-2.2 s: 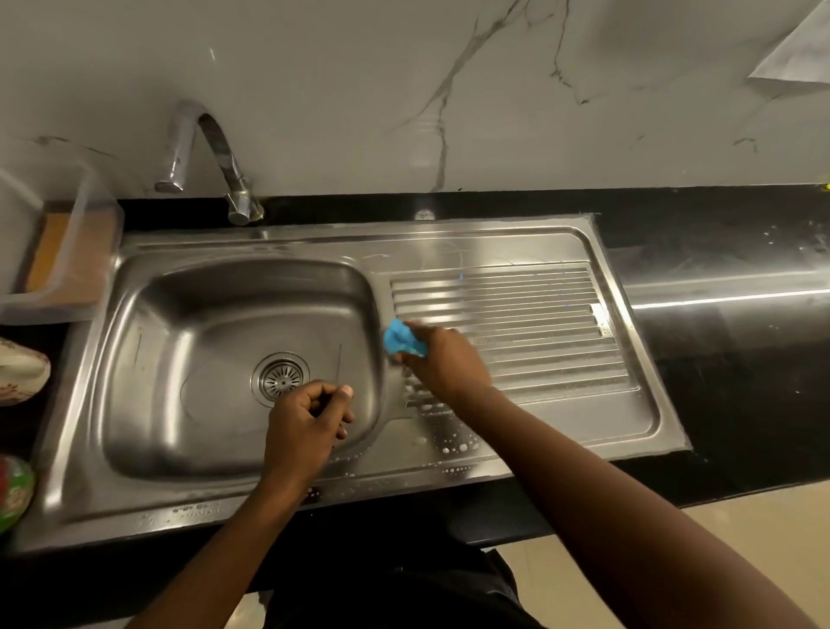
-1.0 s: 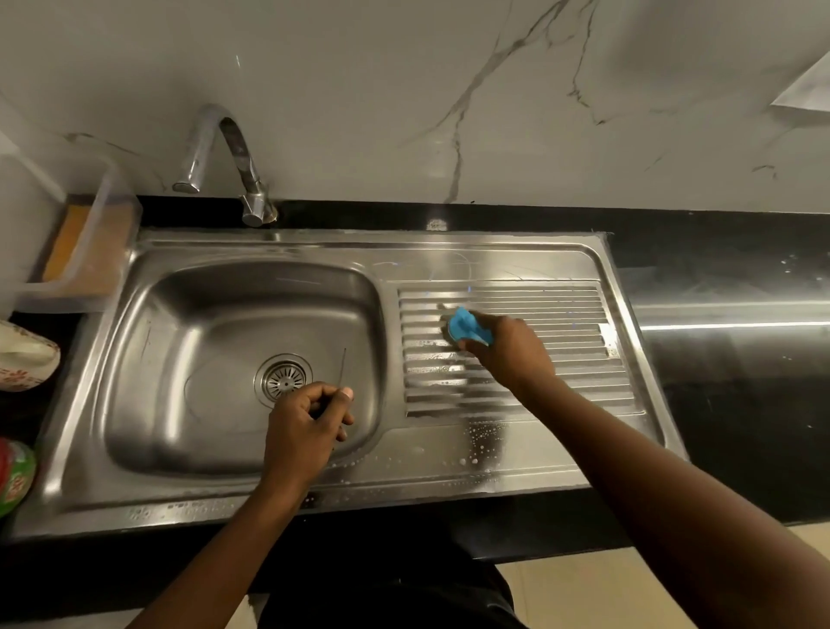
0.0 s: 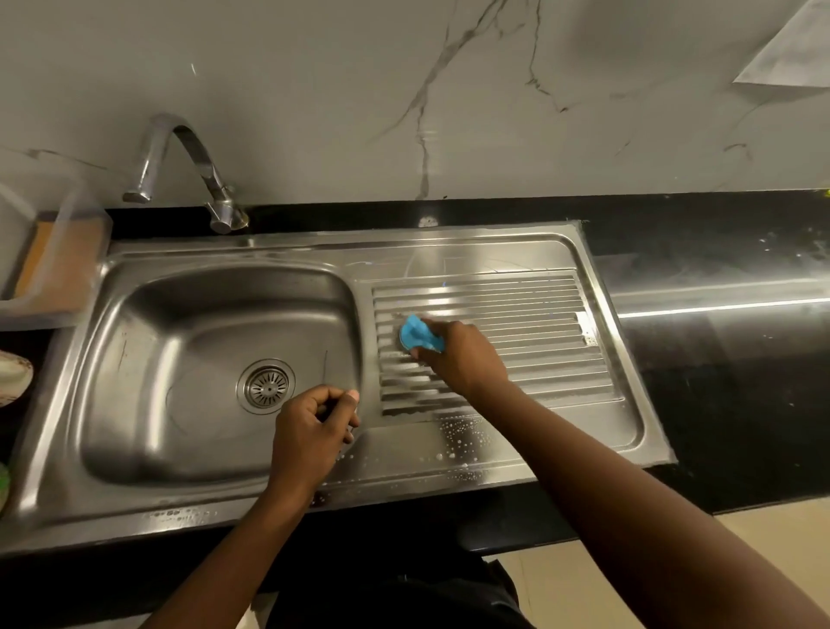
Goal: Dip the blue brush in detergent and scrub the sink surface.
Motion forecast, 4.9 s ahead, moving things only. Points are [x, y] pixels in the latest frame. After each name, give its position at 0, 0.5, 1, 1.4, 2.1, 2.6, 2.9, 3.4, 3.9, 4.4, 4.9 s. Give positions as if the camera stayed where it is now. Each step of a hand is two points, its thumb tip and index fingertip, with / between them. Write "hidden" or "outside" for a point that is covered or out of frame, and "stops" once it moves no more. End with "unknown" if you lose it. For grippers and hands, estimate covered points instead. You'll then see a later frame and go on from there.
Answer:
blue scrub brush: [415, 335] [484, 314] [535, 319] [500, 339] [530, 342] [521, 317] [554, 320] [454, 360] [573, 344] [514, 325] [478, 322]
left hand: [353, 391]/[357, 409] [369, 394]/[374, 414] [386, 389]/[390, 406] [410, 383]/[415, 400] [431, 380]/[436, 396] [427, 380]/[432, 397] [429, 376]/[435, 390] [423, 376]/[428, 392] [409, 380]/[414, 394] [428, 372]/[432, 386] [424, 374]/[429, 389]
right hand: [413, 349]/[421, 320] [477, 327]/[487, 305] [529, 331]/[540, 310] [499, 353]/[506, 324] [530, 357]/[538, 328] [514, 330]/[520, 318] [553, 332]/[561, 313] [451, 374]/[461, 343] [567, 358]/[572, 348] [511, 338]/[516, 325] [478, 338]/[482, 323]

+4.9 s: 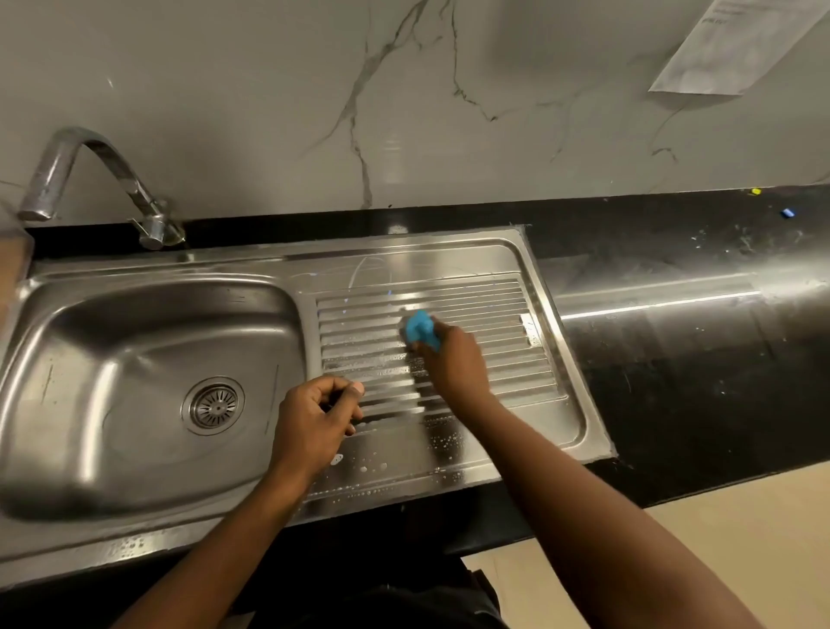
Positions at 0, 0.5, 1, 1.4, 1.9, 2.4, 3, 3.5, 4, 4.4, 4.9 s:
blue scrub brush: [419, 328] [520, 312] [470, 313] [495, 323] [535, 309] [525, 361] [302, 329] [12, 383] outside outside outside
left hand: [358, 384]/[363, 399] [350, 385]/[357, 401] [354, 386]/[360, 400] [351, 388]/[356, 403] [342, 385]/[348, 397] [342, 392]/[347, 406] [192, 392]/[200, 408] outside outside outside [8, 455]/[17, 475]
right hand: [419, 344]/[424, 329] [520, 325]/[528, 314] [465, 324]/[472, 318] [492, 335]/[503, 318] [526, 319]/[541, 310] [516, 372]/[534, 361] [294, 340]/[310, 338] outside/[25, 382] outside outside outside/[13, 361]

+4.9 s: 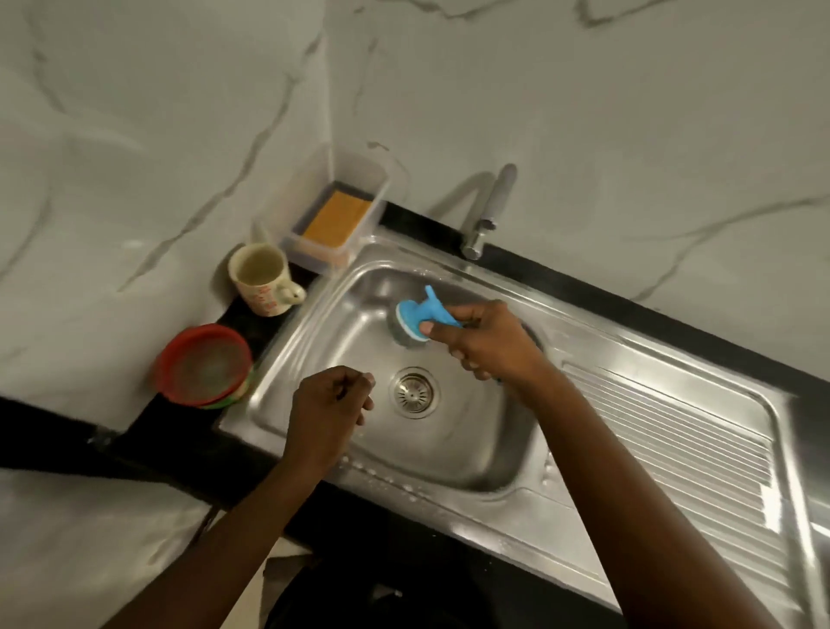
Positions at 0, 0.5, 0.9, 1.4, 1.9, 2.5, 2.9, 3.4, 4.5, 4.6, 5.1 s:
blue scrub brush: [423, 315] [649, 371] [592, 376] [584, 374] [573, 359] [585, 359] [664, 397] [660, 424] [618, 392] [634, 414] [704, 438]
left hand: [369, 377]/[371, 396] [514, 401]/[514, 422] [530, 408]/[531, 430] [530, 411]/[530, 431] [527, 407]/[530, 426] [534, 413]/[536, 431] [545, 414]/[546, 432] [574, 428]/[574, 448] [604, 449]/[606, 466] [607, 449]/[609, 466] [618, 456]/[619, 474]
right hand: [427, 322]/[425, 319] [655, 376]/[653, 372] [585, 386]/[595, 370] [581, 386]/[591, 366] [569, 371]/[578, 353] [581, 371]/[591, 357] [658, 405]/[668, 395] [657, 437]/[668, 419] [614, 402]/[623, 386] [631, 427]/[639, 407] [695, 443]/[706, 436]

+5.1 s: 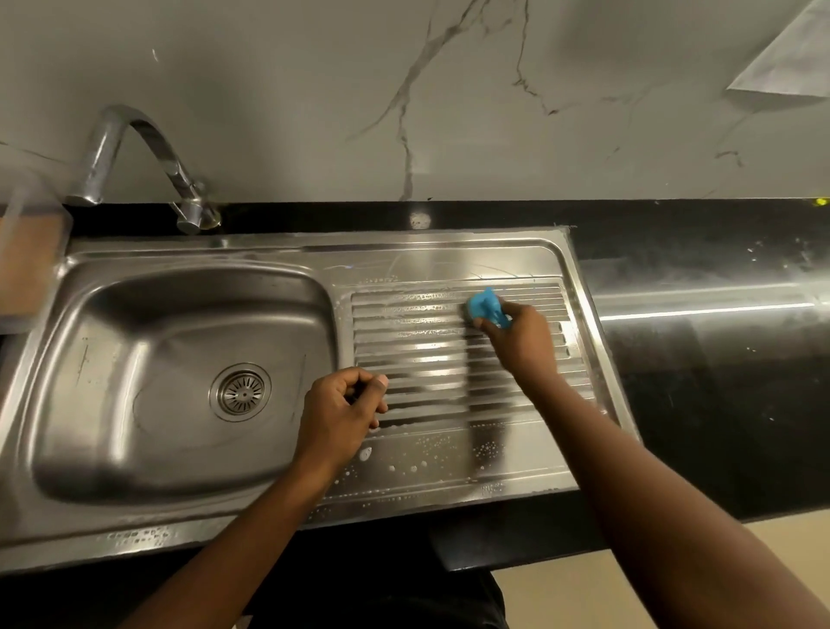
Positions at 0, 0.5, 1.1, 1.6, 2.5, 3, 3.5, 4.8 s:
blue scrub brush: [486, 309] [568, 307] [567, 312] [492, 310] [547, 297] [480, 279] [557, 276] [470, 346]
left hand: [382, 377]/[387, 394] [403, 377]/[407, 396] [416, 373]/[420, 390] [440, 361]/[445, 378] [445, 356]/[450, 369] [442, 360]/[448, 376] [432, 358]/[438, 371] [441, 357]/[446, 371]
right hand: [477, 318]/[492, 304] [562, 315]/[578, 308] [560, 323]/[576, 312] [490, 324]/[498, 302] [545, 309]/[556, 292] [479, 287]/[485, 275] [550, 285]/[563, 275] [471, 358]/[478, 324]

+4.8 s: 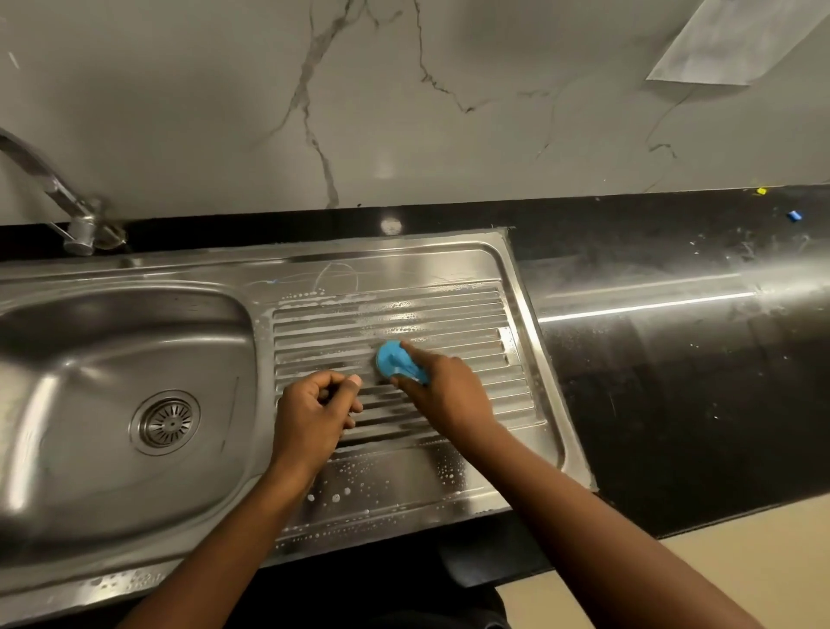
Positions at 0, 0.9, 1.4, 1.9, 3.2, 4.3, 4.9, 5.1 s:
blue scrub brush: [396, 361] [434, 271] [476, 266] [380, 281] [489, 259] [311, 296] outside outside
left hand: [355, 377]/[361, 391] [347, 373]/[354, 385] [346, 366]/[352, 380] [347, 357]/[354, 373] [344, 366]/[349, 381] [181, 389]/[189, 411] outside outside
right hand: [395, 374]/[405, 336] [431, 281]/[438, 275] [473, 276]/[484, 263] [380, 293]/[391, 267] [481, 268]/[501, 259] [304, 309]/[327, 292] outside outside

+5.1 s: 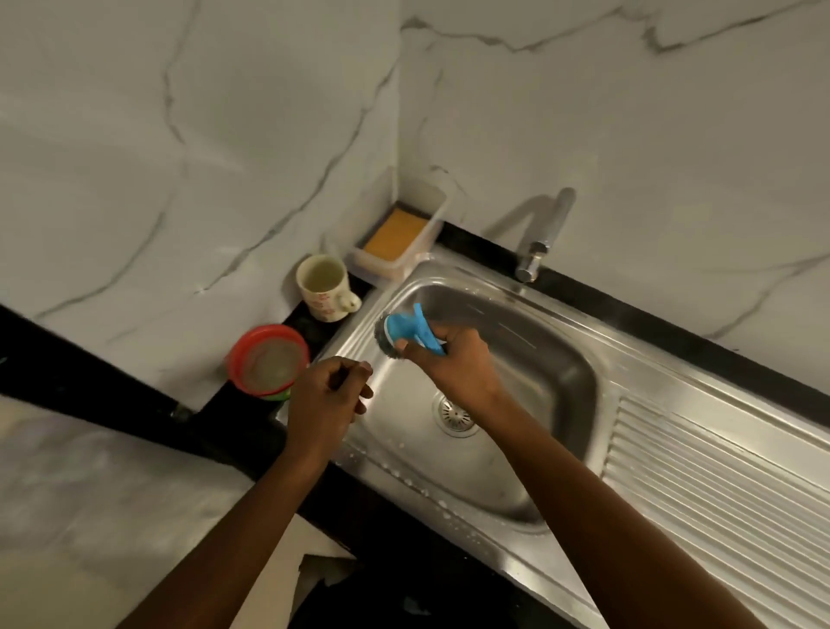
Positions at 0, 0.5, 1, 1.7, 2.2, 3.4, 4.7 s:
blue scrub brush: [406, 332] [255, 352] [288, 334] [588, 326] [529, 313] [629, 374] [773, 445]
left hand: [365, 365]/[368, 377] [261, 409]/[268, 426] [283, 403]/[289, 421] [459, 364]/[460, 381] [465, 373]/[465, 388] [532, 400]/[531, 421] [607, 443]/[607, 464]
right hand: [404, 339]/[406, 338] [266, 356]/[264, 337] [297, 340]/[304, 336] [579, 328]/[595, 324] [533, 323]/[548, 301] [620, 383]/[634, 374] [760, 451]/[777, 448]

